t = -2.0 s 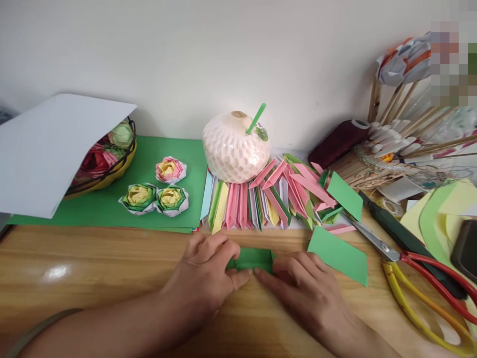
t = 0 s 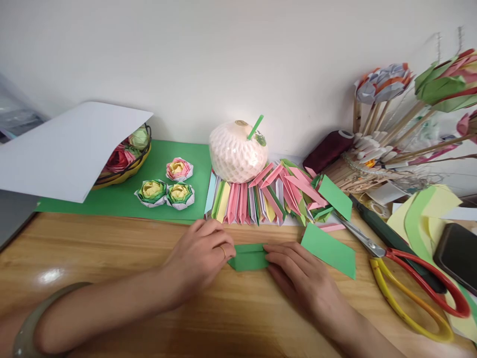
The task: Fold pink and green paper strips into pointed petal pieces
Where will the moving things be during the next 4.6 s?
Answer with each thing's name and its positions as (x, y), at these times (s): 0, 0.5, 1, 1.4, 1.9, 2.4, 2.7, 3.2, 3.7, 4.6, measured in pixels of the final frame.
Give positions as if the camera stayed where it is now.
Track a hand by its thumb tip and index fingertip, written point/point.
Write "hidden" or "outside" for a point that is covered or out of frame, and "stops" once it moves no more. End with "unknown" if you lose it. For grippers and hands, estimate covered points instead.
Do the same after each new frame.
folded green paper strip: (249, 258) (250, 254) (250, 252) (250, 252) (249, 251) (250, 258) (248, 257) (247, 259) (252, 263) (249, 272)
left hand: (234, 250)/(234, 257) (237, 257)/(232, 265) (234, 252)/(232, 260) (231, 250)/(230, 257) (237, 250)/(250, 251) (241, 256)/(235, 263) (238, 253)/(235, 263) (235, 248)/(231, 253) (239, 254)/(237, 262) (244, 262)/(245, 277)
right hand: (272, 264)/(264, 260) (271, 255)/(267, 262) (269, 252)/(268, 261) (270, 250)/(269, 259) (271, 259)/(256, 252) (265, 269)/(258, 267) (264, 263)/(258, 263) (263, 255)/(257, 255) (258, 263)/(258, 264) (263, 277)/(252, 279)

